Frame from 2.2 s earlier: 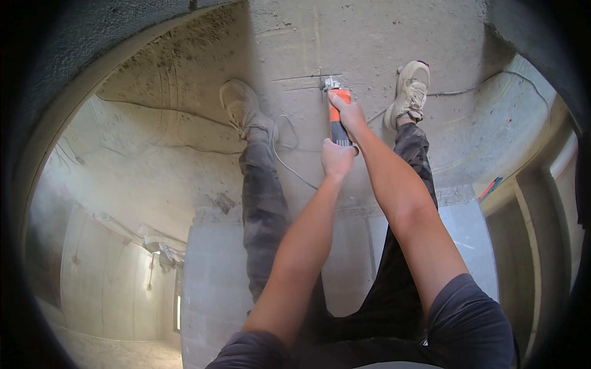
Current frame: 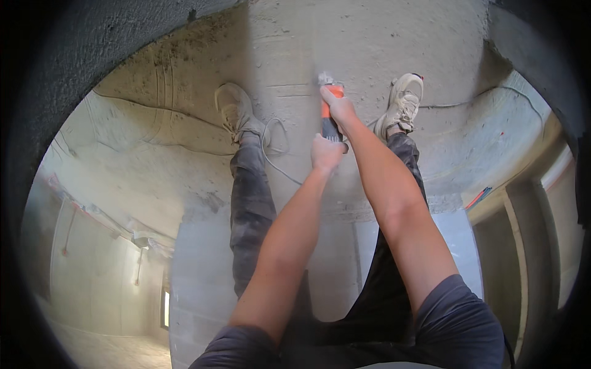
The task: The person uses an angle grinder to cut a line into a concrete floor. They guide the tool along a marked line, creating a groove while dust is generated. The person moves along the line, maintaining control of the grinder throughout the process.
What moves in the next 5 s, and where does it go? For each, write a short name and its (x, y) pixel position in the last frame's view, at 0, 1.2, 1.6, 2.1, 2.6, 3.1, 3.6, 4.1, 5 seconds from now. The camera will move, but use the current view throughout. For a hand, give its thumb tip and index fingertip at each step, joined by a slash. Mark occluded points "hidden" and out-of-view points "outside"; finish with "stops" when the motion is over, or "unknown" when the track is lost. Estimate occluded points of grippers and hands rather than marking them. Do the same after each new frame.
orange and black corded angle grinder: (331, 109) (330, 98) (329, 94) (328, 91) (329, 84) (329, 80) (330, 76) (331, 70) (331, 64)
left hand: (344, 148)/(335, 144) (346, 138)/(336, 133) (345, 136)/(336, 131) (345, 133)/(336, 127) (346, 124)/(339, 123) (346, 122)/(340, 119) (347, 119)/(338, 115) (347, 114)/(339, 112) (348, 107)/(341, 105)
right hand: (322, 89)/(324, 98) (321, 76)/(323, 87) (320, 74)/(323, 85) (319, 69)/(322, 82) (319, 61)/(323, 75) (320, 58)/(322, 70) (319, 54)/(324, 68) (319, 49)/(324, 61) (320, 41)/(322, 56)

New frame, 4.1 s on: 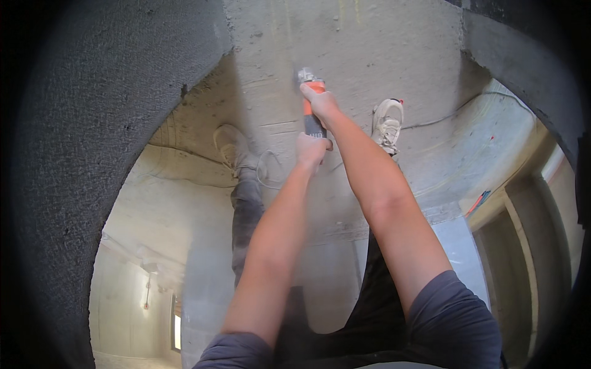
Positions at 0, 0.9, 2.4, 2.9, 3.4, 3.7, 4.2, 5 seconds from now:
orange and black corded angle grinder: (312, 106) (311, 101) (309, 90) (308, 86) (309, 80) (306, 79) (306, 77) (304, 71)
left hand: (330, 146)/(323, 145) (329, 140)/(323, 139) (328, 129)/(323, 128) (328, 125)/(323, 125) (328, 122)/(321, 121) (326, 119)/(321, 118) (326, 116)/(322, 116) (323, 109)/(319, 110)
right hand: (300, 86)/(306, 96) (299, 80)/(303, 92) (297, 68)/(302, 81) (295, 64)/(302, 76) (295, 59)/(303, 69) (294, 56)/(302, 64) (294, 54)/(301, 62) (292, 49)/(309, 57)

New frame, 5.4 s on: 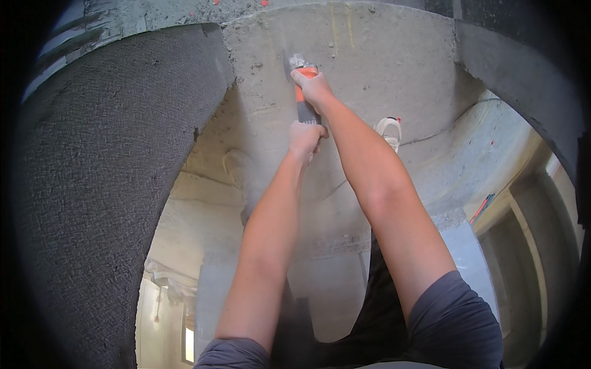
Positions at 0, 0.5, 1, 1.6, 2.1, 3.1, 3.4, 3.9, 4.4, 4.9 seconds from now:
orange and black corded angle grinder: (305, 94) (305, 93) (303, 90) (305, 86) (301, 84) (300, 78) (301, 74) (297, 68) stops
left hand: (324, 132)/(319, 133) (326, 132)/(320, 131) (325, 128)/(318, 128) (324, 125)/(317, 124) (323, 121)/(316, 120) (323, 116)/(315, 114) (323, 111)/(316, 111) (319, 105)/(313, 105) (321, 106)/(313, 104) (318, 104)/(311, 101)
right hand: (290, 73)/(309, 78) (290, 73)/(305, 76) (290, 69)/(304, 74) (290, 65)/(307, 70) (286, 61)/(309, 65) (285, 55)/(305, 60) (285, 53)/(305, 58) (282, 46)/(304, 52) stops

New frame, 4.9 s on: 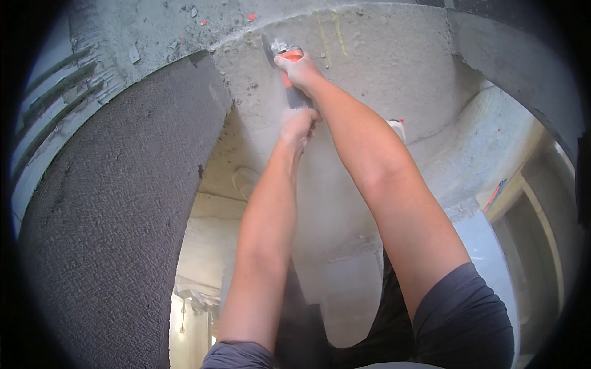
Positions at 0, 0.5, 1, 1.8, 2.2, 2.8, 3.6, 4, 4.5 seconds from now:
orange and black corded angle grinder: (292, 79) (294, 76) (290, 71) (290, 65) (290, 50) (331, 129) (319, 145) (319, 136) (331, 186)
left hand: (319, 117)/(312, 115) (318, 114)/(311, 111) (317, 108)/(309, 104) (313, 102)/(308, 100) (314, 88)/(305, 84) (343, 220)/(334, 212) (345, 174)/(335, 174) (341, 171)/(330, 169) (347, 214)/(338, 211)
right hand: (275, 60)/(302, 59) (275, 56)/(301, 56) (272, 51)/(299, 49) (271, 46)/(296, 46) (269, 29)/(289, 32) (317, 109)/(320, 109) (307, 126)/(312, 126) (305, 119)/(312, 120) (318, 173)/(326, 170)

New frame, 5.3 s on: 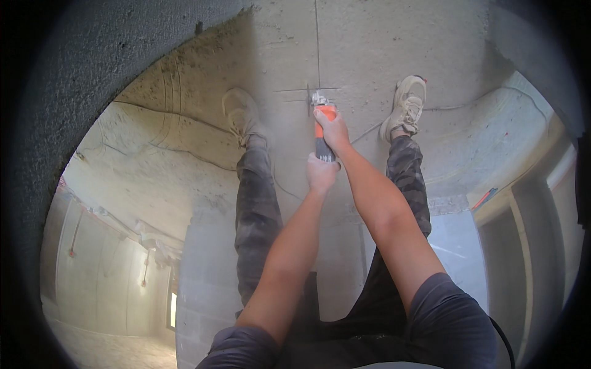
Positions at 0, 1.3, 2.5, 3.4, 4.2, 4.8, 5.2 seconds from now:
orange and black corded angle grinder: (323, 129) (319, 127) (320, 118) (319, 96) (318, 82) (318, 76) (318, 73)
left hand: (336, 164)/(326, 159) (332, 167)/(324, 158) (333, 158)/(324, 149) (333, 137)/(326, 133) (335, 126)/(324, 118) (335, 119)/(326, 115) (333, 115)/(326, 111)
right hand: (314, 111)/(329, 115) (311, 109)/(325, 111) (310, 99)/(321, 101) (311, 78)/(322, 79) (309, 60)/(314, 62) (307, 58)/(313, 59) (308, 55)/(314, 56)

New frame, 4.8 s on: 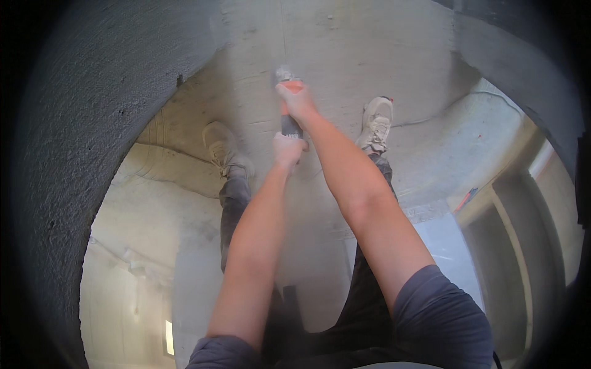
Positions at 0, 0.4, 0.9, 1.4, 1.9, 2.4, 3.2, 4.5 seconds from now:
orange and black corded angle grinder: (290, 106) (289, 103) (288, 99) (286, 85) (286, 84) (287, 81) (286, 71) (284, 53)
left hand: (307, 146)/(299, 143) (305, 142)/(298, 140) (305, 139)/(298, 136) (302, 127)/(294, 124) (304, 127)/(295, 122) (305, 123)/(295, 117) (306, 113)/(297, 111) (302, 95)/(294, 91)
right hand: (279, 89)/(285, 89) (280, 86)/(286, 86) (278, 80)/(282, 81) (273, 65)/(281, 69) (274, 63)/(278, 65) (275, 61)/(278, 62) (274, 52)/(280, 54) (272, 31)/(285, 31)

